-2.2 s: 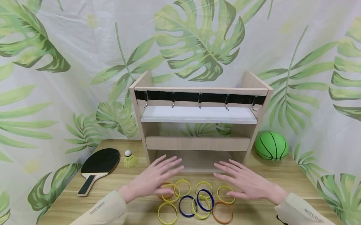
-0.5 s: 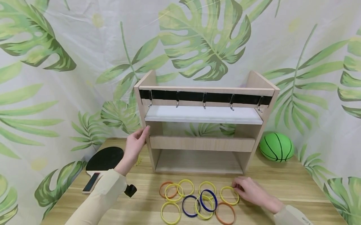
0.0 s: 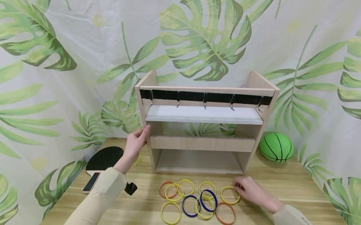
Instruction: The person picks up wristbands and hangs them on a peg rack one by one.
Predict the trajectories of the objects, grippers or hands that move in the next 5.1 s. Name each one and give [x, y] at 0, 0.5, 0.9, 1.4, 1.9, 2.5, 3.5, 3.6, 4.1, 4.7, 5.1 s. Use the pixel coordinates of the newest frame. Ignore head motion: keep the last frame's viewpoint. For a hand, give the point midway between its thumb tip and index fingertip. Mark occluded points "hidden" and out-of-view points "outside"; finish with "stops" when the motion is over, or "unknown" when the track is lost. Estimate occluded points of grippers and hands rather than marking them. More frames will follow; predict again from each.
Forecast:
yellow wristband: [231, 194] [232, 194] [229, 185] [211, 161] [181, 130] [153, 112] stops
right hand: [226, 187] [227, 183] [224, 175] [207, 153] [176, 121] [149, 102] [154, 112] [160, 115] [194, 159] [206, 190] [206, 192]

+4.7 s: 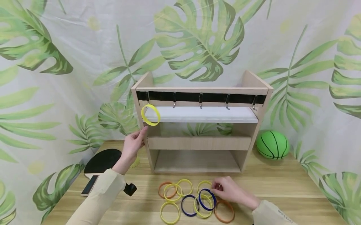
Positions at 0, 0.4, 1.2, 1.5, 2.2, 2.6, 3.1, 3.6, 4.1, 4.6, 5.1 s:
blue wristband: [207, 199] [207, 200] [204, 186] [198, 162] [178, 115] stops
orange wristband: [224, 211] [224, 211] [224, 211] [224, 211] [224, 211] [224, 211] [224, 211] [224, 211] [224, 211] [224, 212] [224, 200]
right hand: [204, 189] [204, 191] [199, 175] [193, 153] [174, 106] [171, 106] [173, 106] [192, 152] [213, 195] [216, 199] [216, 187]

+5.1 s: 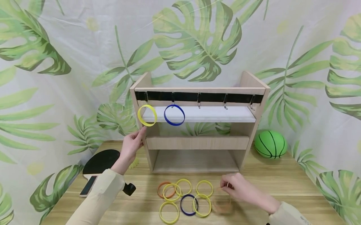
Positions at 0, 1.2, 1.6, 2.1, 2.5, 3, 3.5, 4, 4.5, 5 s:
orange wristband: [222, 199] [203, 115] [200, 116] stops
yellow wristband: [202, 205] [202, 205] [202, 205] [202, 205] [202, 205] [202, 205] [202, 209] [207, 206] [218, 164] [228, 118]
right hand: [215, 186] [199, 106] [195, 108] [204, 137] [204, 183] [203, 199] [202, 199] [202, 194] [215, 156] [227, 111]

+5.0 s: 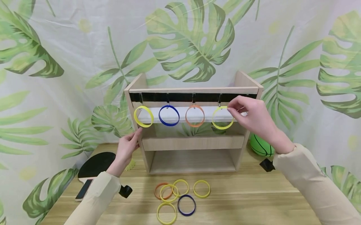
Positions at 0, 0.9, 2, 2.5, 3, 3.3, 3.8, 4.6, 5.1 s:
yellow wristband: [201, 189] [201, 189] [201, 189] [202, 188] [205, 190] [213, 176] [241, 129] [244, 117] [244, 117]
right hand: [221, 110] [220, 116] [203, 184] [202, 184] [202, 180] [211, 166] [242, 120] [247, 111] [224, 149]

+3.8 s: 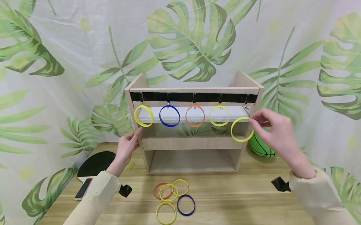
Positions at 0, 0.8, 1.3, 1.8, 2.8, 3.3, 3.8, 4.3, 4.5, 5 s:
yellow wristband: [242, 129] [244, 117] stops
blue wristband: [186, 205] [186, 205] [186, 205] [186, 205] [187, 206] [188, 198] [167, 154] [144, 118] stops
right hand: [243, 121] [247, 112] [224, 149] [197, 191] [185, 197] [183, 186] [162, 144] [141, 109] stops

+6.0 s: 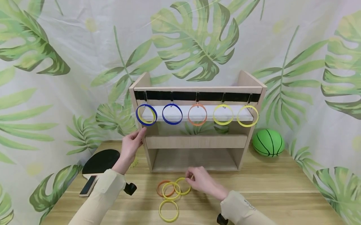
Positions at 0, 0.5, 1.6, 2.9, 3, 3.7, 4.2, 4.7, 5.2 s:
yellow wristband: [183, 186] [182, 186] [186, 179] [173, 114] stops
right hand: [179, 177] [184, 181] [183, 170] [170, 105] [170, 105] [174, 144] [177, 183] [174, 184] [175, 180]

